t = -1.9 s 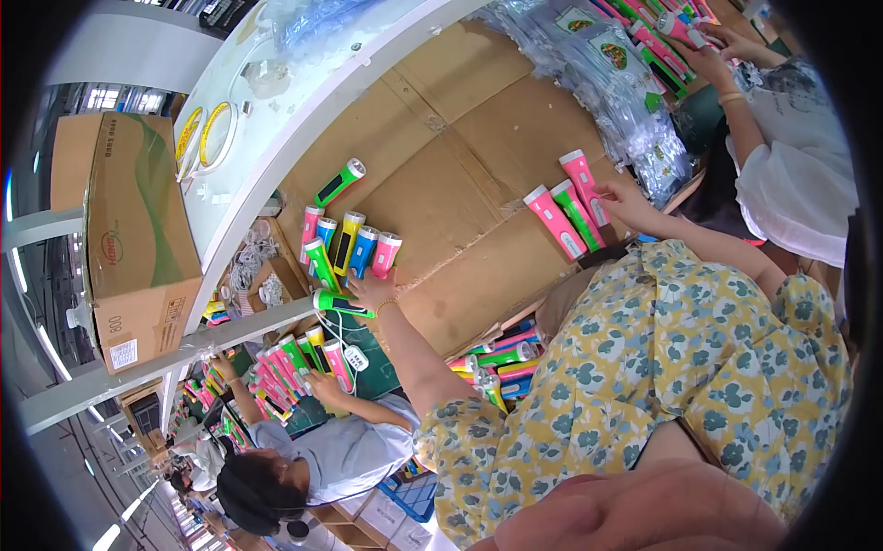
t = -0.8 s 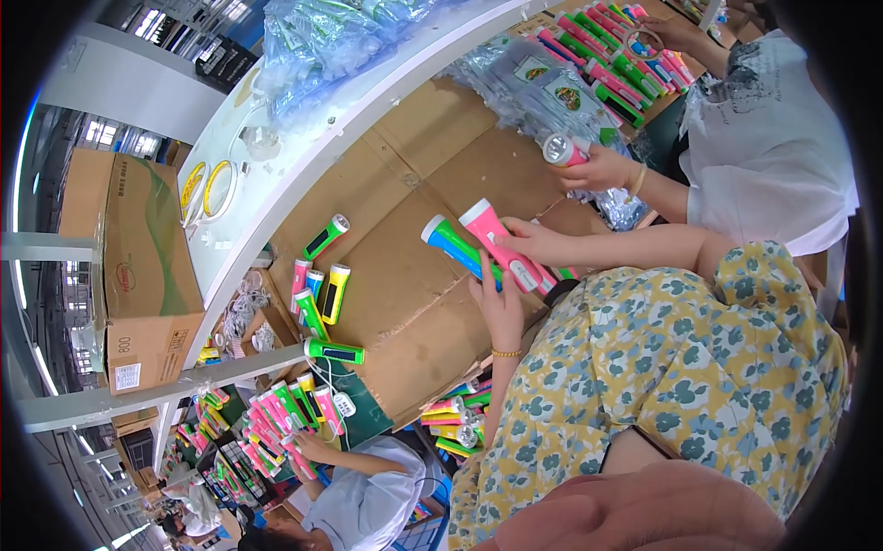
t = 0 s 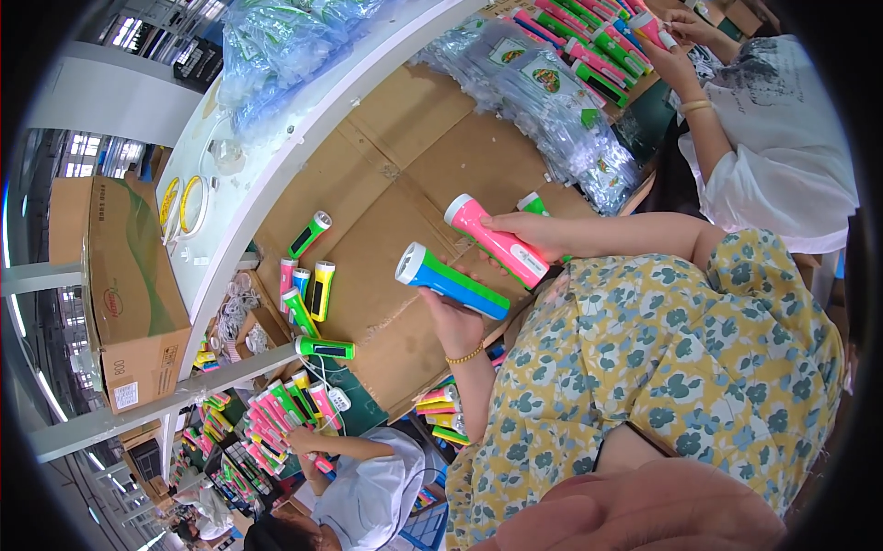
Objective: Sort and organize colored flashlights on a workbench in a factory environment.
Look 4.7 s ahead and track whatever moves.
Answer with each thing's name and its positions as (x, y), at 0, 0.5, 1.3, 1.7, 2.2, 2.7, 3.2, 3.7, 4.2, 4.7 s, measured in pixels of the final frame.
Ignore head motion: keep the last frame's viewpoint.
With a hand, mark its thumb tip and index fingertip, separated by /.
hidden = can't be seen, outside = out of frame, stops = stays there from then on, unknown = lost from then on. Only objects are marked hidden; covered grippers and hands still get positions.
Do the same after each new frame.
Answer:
left hand: (418, 287)/(441, 259) (428, 275)/(441, 253) (425, 279)/(445, 254) (430, 278)/(445, 252) (427, 280)/(454, 258) (444, 277)/(455, 254) (463, 277)/(449, 255) (452, 271)/(451, 253) (451, 275)/(444, 256) (476, 279)/(442, 270)
right hand: (484, 220)/(478, 239) (483, 219)/(478, 241) (484, 233)/(469, 238) (479, 237)/(473, 238) (494, 227)/(479, 241) (489, 214)/(482, 244) (492, 212)/(474, 234) (493, 209)/(476, 232) (490, 210)/(474, 236) (492, 261)/(475, 225)

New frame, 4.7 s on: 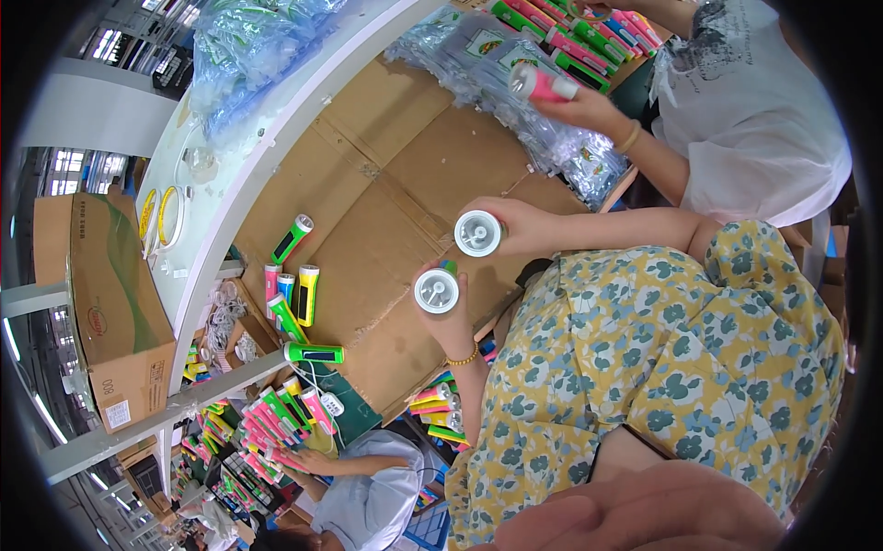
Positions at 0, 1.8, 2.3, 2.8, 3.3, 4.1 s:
blue and green flashlight: (439, 285) (502, 239) stops
pink and green flashlight: (479, 233) (553, 216) (552, 210) (552, 202) (551, 191) hidden
pink and green flashlight: hidden (522, 182) (523, 198) (521, 202) (507, 220) (508, 228)
yellow and green flashlight: (313, 354) (313, 354) (313, 354) (310, 370) (349, 324) (413, 286)
left hand: (464, 276)/(428, 267) (504, 219)/(489, 218) (443, 267)/(425, 262) (336, 344)/(327, 347) (407, 317)/(382, 304) (409, 278)/(425, 253)
right hand: (480, 257)/(462, 221) (533, 216)/(529, 184) (534, 198)/(513, 193) (534, 203)/(517, 182) (513, 240)/(499, 197) (491, 192)/(479, 223)

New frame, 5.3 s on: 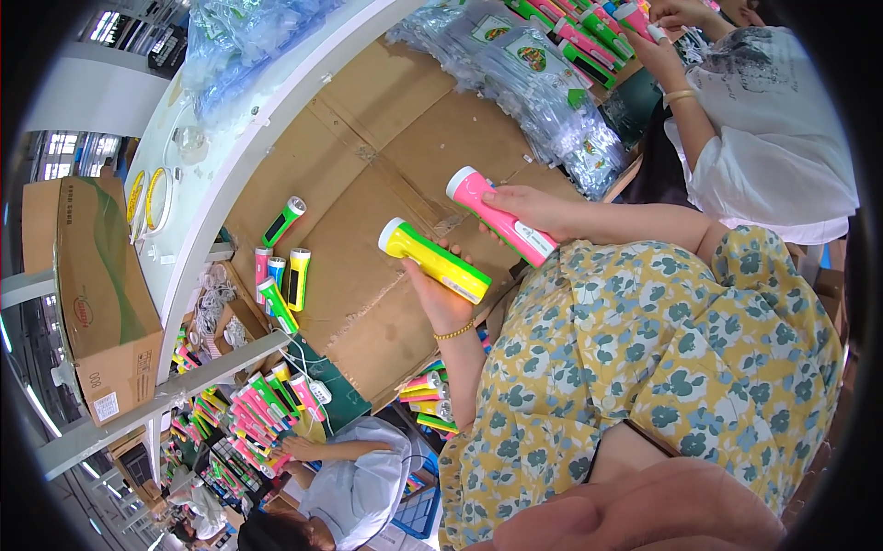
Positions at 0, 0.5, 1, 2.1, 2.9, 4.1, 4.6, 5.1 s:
pink and green flashlight: (502, 216) (491, 229) (490, 234) (503, 217) (493, 213) (487, 211) (520, 149) (537, 186)
yellow and green flashlight: (435, 260) (434, 264) (442, 263) (450, 253) (455, 244) (449, 268) (448, 271) (499, 210)
left hand: (402, 260)/(427, 238) (403, 258)/(431, 240) (407, 261)/(439, 238) (434, 255)/(451, 232) (461, 250)/(443, 233) (476, 264)/(441, 248) (456, 277)/(424, 252) (490, 201)/(483, 195)
right hand: (483, 198)/(477, 212) (485, 204)/(469, 216) (481, 234)/(466, 213) (495, 191)/(482, 212) (493, 182)/(473, 202) (494, 234)/(473, 199) (510, 139)/(491, 129) (520, 185)/(523, 168)

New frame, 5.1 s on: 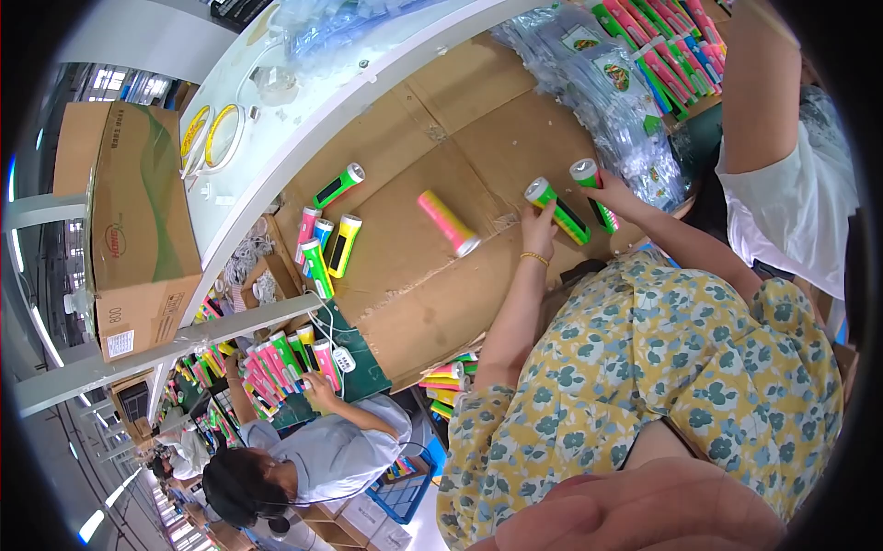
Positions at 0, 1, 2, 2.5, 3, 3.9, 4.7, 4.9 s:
pink and green flashlight: (596, 196) (594, 178) stops
yellow and green flashlight: (557, 211) (573, 185) stops
pink and yellow flashlight: hidden (519, 77) (564, 216) (552, 263) (558, 217) (570, 202) (582, 200) (581, 198)
green and yellow flashlight: (317, 269) (309, 262) (424, 300) (476, 303) (511, 276) (543, 219) (564, 214) (559, 210)
left hand: (552, 201)/(546, 193) (353, 252)/(317, 254) (421, 295)/(409, 295) (451, 309)/(453, 288) (465, 274)/(481, 251) (498, 214)/(519, 197) (516, 204)/(541, 196) (515, 203)/(541, 198)
right hand: (583, 191)/(587, 176) (531, 103)/(535, 76) (562, 157)/(544, 181) (544, 230)/(527, 260) (549, 191)/(535, 205) (561, 178)/(544, 192) (569, 172)/(553, 189) (569, 174)/(554, 191)

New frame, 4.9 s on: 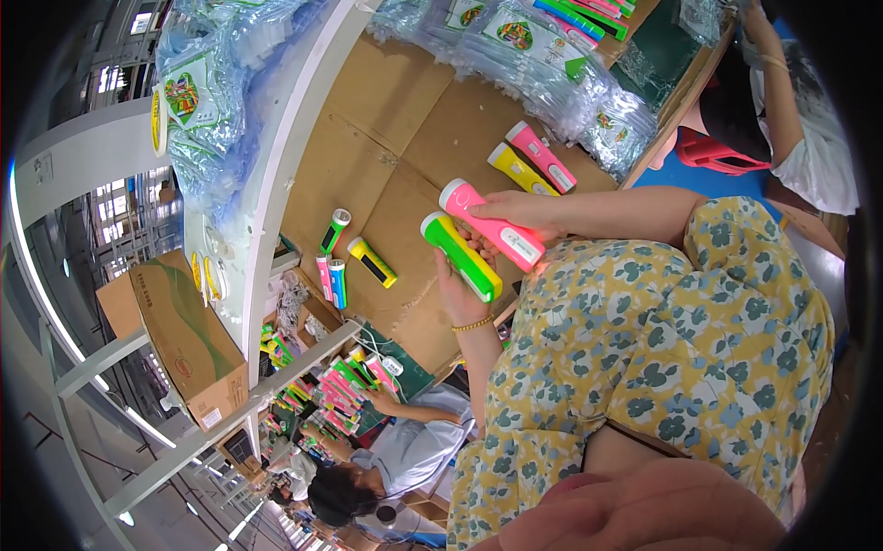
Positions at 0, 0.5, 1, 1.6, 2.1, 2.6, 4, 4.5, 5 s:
pink and yellow flashlight: (493, 225) (486, 228) (482, 226) (482, 231) (504, 233) (505, 214) (498, 194) (548, 112) (539, 135)
green and yellow flashlight: (461, 256) (458, 260) (455, 257) (456, 261) (456, 259) (468, 243) (470, 248) (465, 238) (503, 212)
left hand: (437, 247)/(460, 233) (428, 254)/(449, 224) (431, 252)/(451, 220) (432, 258)/(451, 223) (428, 253)/(457, 222) (457, 247)/(466, 225) (487, 246)/(454, 230) (483, 231)/(456, 214) (492, 196)/(486, 195)
right hand: (470, 208)/(465, 226) (473, 214)/(458, 221) (476, 220)/(466, 216) (481, 234)/(472, 195) (497, 209)/(487, 218) (493, 187)/(483, 212) (504, 214)/(490, 181) (524, 114)/(511, 101) (532, 147)/(530, 103)

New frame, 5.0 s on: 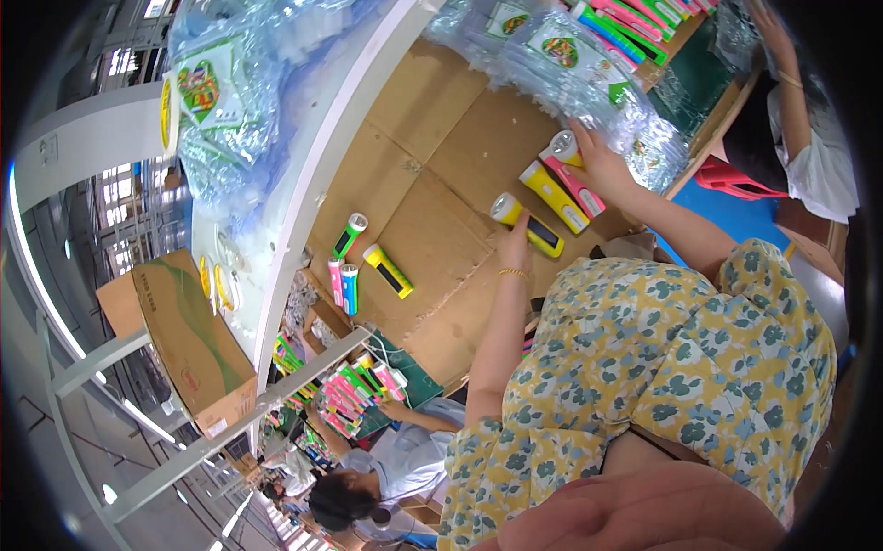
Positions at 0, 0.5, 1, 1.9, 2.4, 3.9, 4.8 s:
pink and yellow flashlight: (574, 154) (594, 167) stops
green and yellow flashlight: (527, 226) (550, 220) (550, 220) (550, 220) (550, 220) hidden hidden
yellow and green flashlight: (388, 271) (388, 271) (396, 300) (408, 343) (466, 332) hidden (510, 313)
green and pink flashlight: (349, 236) (349, 236) hidden hidden hidden (487, 262) (545, 242)
pink flashlight: (337, 282) (337, 282) hidden hidden (437, 350) (482, 358) (482, 358)
blue and green flashlight: (350, 289) (350, 289) hidden hidden (456, 347) hidden (497, 352)
left hand: (524, 212)/(516, 210) (417, 241)/(398, 241) (352, 281)/(341, 282) (400, 325)/(375, 323) (464, 322)/(430, 350) (490, 308)/(492, 271) (517, 323)/(513, 323)
right hand: (572, 169)/(576, 124) (577, 155)/(566, 128) (577, 130)/(564, 115) (497, 177)/(480, 170) (508, 162)/(495, 156) (550, 280)/(514, 248) (546, 239)/(547, 258)

